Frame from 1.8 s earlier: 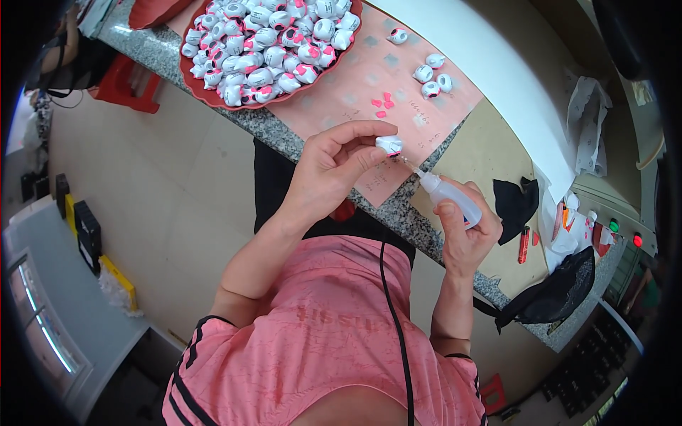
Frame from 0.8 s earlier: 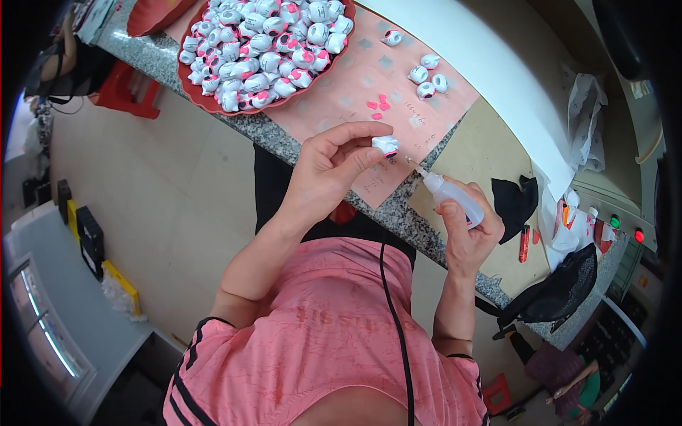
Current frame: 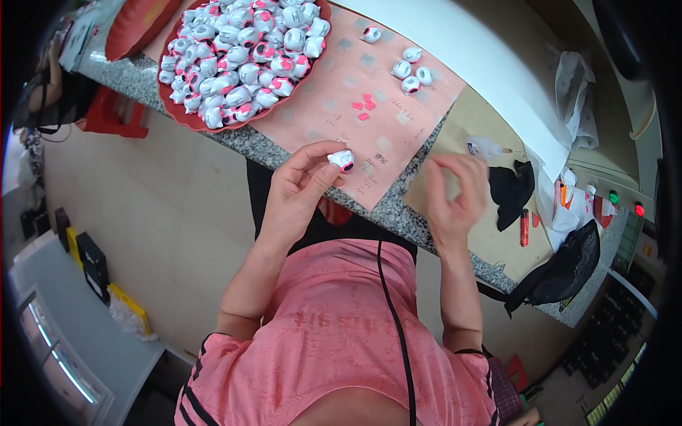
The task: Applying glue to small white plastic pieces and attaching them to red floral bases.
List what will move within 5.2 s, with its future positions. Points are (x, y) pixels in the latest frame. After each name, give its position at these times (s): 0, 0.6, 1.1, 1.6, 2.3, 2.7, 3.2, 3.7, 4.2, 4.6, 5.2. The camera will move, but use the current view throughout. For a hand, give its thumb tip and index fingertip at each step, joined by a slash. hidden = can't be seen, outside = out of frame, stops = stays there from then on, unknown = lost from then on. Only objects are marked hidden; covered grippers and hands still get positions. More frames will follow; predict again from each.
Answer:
translucent glue bottle: (485, 148) (485, 148) (485, 148) (485, 148) (485, 148) (485, 148) (498, 159) (457, 198) (452, 195) (456, 193) (485, 174)
small white plastic piece: (341, 160) (348, 153) (368, 159) (379, 170) (372, 177) hidden hidden hidden hidden hidden hidden
small white plastic piece: (401, 69) (401, 69) (401, 69) (401, 69) (401, 69) (401, 69) (403, 63) (377, 141) (385, 149) stops
tiny pink plastic part: (363, 116) (372, 142) (379, 157) (385, 173) (378, 181) hidden hidden hidden hidden hidden hidden
left hand: (336, 167)/(343, 146) (349, 167)/(346, 139) (370, 174)/(365, 149) (374, 181)/(378, 157) (364, 182)/(372, 162) (264, 94)/(254, 66) (400, 69)/(406, 50) (368, 143)/(381, 121) (377, 157)/(385, 130) (375, 153)/(382, 128) (378, 158)/(383, 133)
right hand: (441, 161)/(450, 153) (386, 148)/(386, 139) (389, 171)/(389, 159) (400, 176)/(401, 164) (390, 182)/(394, 172) (474, 179)/(491, 166) (487, 160)/(508, 144) (440, 201)/(455, 176) (439, 198)/(446, 175) (440, 195)/(450, 175) (467, 177)/(482, 155)

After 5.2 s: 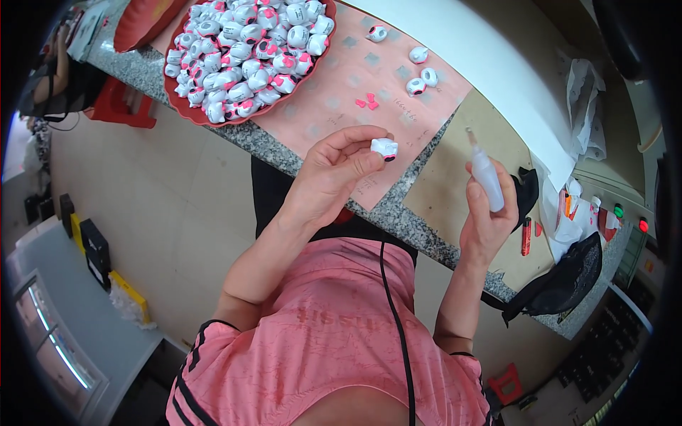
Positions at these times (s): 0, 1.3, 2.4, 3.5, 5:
translucent glue bottle: (487, 179) (497, 163) (497, 163) (497, 163) (453, 192)
small white plastic piece: (384, 148) (332, 153) (378, 173) hidden hidden
small white plastic piece: (416, 86) (416, 86) (416, 86) (416, 86) (385, 134)
tiny pink plastic part: (360, 103) hidden (386, 175) hidden hidden
left hand: (377, 159)/(384, 133) (331, 165)/(332, 137) (376, 187)/(377, 167) (299, 75)/(287, 51) (374, 138)/(385, 116)
right hand: (469, 182)/(486, 160) (377, 105)/(375, 95) (398, 176)/(398, 168) (504, 181)/(521, 174) (446, 192)/(448, 171)

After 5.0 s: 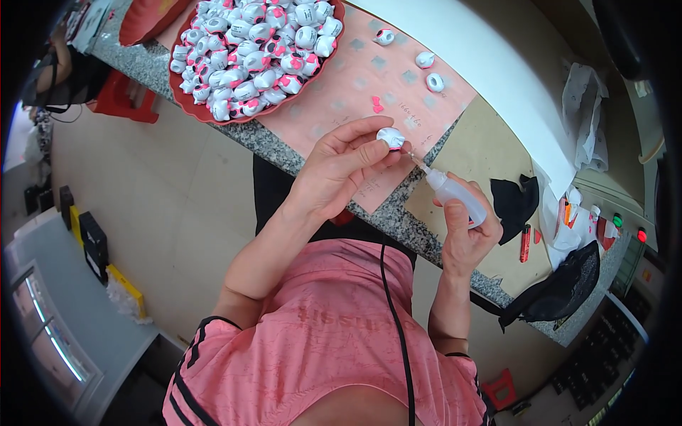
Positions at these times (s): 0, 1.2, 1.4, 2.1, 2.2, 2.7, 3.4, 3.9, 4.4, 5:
translucent glue bottle: (456, 198) (487, 155) (487, 155) (487, 155) (487, 155) (487, 155) (487, 155) (488, 161) (462, 192) (453, 191)
small white plastic piece: (391, 138) (363, 152) (353, 151) (382, 163) (385, 167) (391, 174) hidden hidden hidden hidden
small white plastic piece: (435, 82) (435, 82) (435, 82) (435, 82) (435, 82) (435, 82) (435, 82) (413, 106) (388, 133) (389, 133)
tiny pink plastic part: (378, 109) (378, 109) (378, 109) (389, 167) (390, 172) (398, 176) hidden hidden hidden hidden
left hand: (380, 143)/(392, 120) (356, 161)/(363, 137) (347, 161)/(355, 137) (378, 174)/(381, 148) (380, 176)/(385, 153) (386, 181)/(394, 163) (308, 63)/(311, 38) (435, 92)/(448, 80) (376, 135)/(389, 115) (379, 136)/(390, 117)
right hand: (449, 198)/(452, 177) (466, 168)/(477, 161) (406, 122)/(407, 116) (396, 173)/(399, 163) (399, 174)/(402, 163) (404, 175)/(411, 171) (458, 192)/(471, 182) (477, 165)/(493, 149) (446, 194)/(460, 172) (445, 191)/(450, 170)

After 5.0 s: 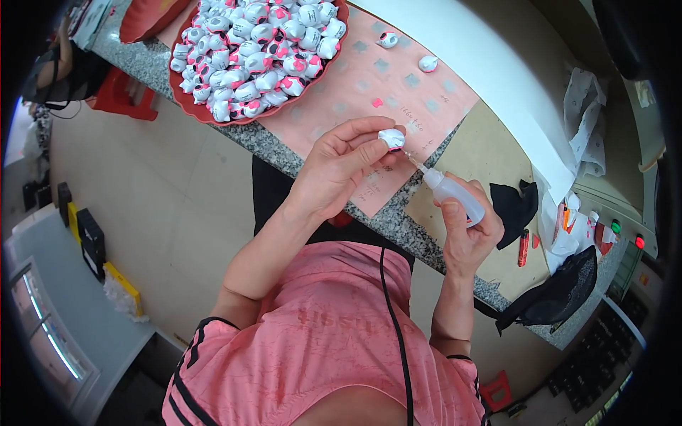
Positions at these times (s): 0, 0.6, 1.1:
translucent glue bottle: (454, 197) (478, 186) (490, 165)
small white plastic piece: (391, 138) (388, 139) (358, 161)
left hand: (381, 141)/(393, 122) (379, 144)/(389, 123) (349, 167)/(356, 147)
right hand: (446, 197)/(451, 176) (465, 190)/(476, 168) (484, 170)/(504, 162)

